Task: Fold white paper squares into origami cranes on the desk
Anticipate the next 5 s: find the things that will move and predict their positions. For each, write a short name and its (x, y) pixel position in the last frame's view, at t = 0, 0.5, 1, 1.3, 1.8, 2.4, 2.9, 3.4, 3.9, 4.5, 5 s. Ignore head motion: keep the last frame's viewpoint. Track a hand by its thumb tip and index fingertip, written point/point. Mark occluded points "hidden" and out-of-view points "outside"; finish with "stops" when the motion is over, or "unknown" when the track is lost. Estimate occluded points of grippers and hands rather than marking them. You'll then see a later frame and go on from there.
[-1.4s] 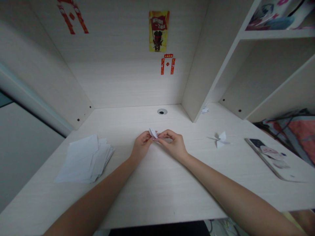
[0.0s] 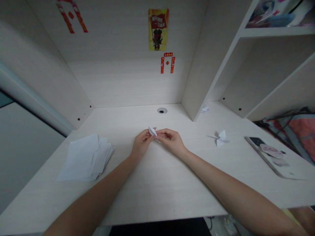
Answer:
left hand: (155, 136)/(156, 130) (156, 136)/(154, 135) (157, 136)/(158, 136) (157, 136)/(158, 138) (156, 135)/(158, 135) (157, 136)/(156, 135) (156, 136)/(155, 134) (156, 136)/(156, 135) (158, 137)/(157, 137) (156, 135)/(155, 134) (155, 134)/(154, 135)

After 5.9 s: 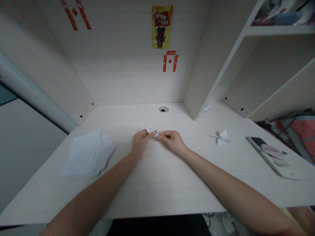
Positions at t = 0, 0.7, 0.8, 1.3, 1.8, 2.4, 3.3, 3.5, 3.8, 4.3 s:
left hand: (157, 133)/(156, 133) (154, 130)/(155, 133) (154, 130)/(155, 134) (153, 129)/(154, 132) (157, 131)/(158, 132) (155, 130)/(157, 134) (154, 130)/(157, 137) (154, 131)/(156, 140) (157, 134)/(159, 137) (159, 135)/(160, 137)
right hand: (157, 137)/(157, 139) (156, 139)/(156, 142) (155, 140)/(156, 144) (154, 141)/(156, 146) (156, 138)/(157, 143) (156, 139)/(155, 141) (159, 137)/(156, 131) (160, 137)/(156, 132) (161, 133)/(159, 133) (160, 133)/(160, 133)

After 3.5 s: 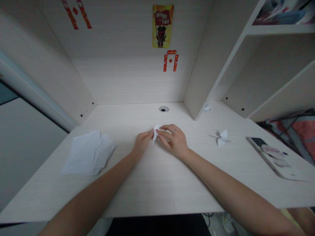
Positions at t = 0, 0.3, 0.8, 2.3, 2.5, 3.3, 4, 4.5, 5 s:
left hand: (154, 131)/(156, 139) (157, 134)/(159, 137) (159, 135)/(160, 137) (160, 137)/(160, 140) (161, 137)/(160, 141) (157, 133)/(157, 139) (156, 131)/(153, 131) (155, 131)/(158, 133) (154, 130)/(157, 134)
right hand: (160, 137)/(156, 132) (161, 133)/(159, 133) (160, 132)/(160, 133) (160, 132)/(159, 134) (160, 132)/(160, 135) (161, 131)/(158, 130) (158, 136)/(157, 132) (159, 134)/(157, 131) (161, 136)/(155, 130)

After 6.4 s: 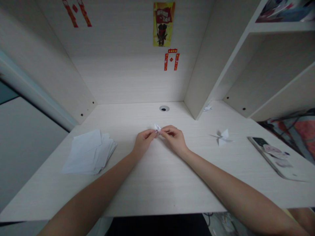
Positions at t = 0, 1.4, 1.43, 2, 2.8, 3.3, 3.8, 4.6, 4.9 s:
right hand: (159, 133)/(160, 133) (159, 132)/(161, 134) (159, 132)/(161, 134) (159, 133)/(159, 134) (162, 129)/(162, 124) (161, 130)/(162, 128) (161, 131)/(161, 130) (161, 134)/(161, 134) (161, 134)/(161, 134)

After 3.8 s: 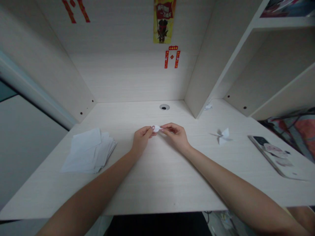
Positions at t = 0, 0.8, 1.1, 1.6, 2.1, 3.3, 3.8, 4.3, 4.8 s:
left hand: (155, 128)/(156, 129) (154, 127)/(156, 131) (154, 127)/(156, 131) (152, 125)/(154, 128) (157, 129)/(157, 131) (158, 130)/(155, 127) (158, 131)/(159, 131) stops

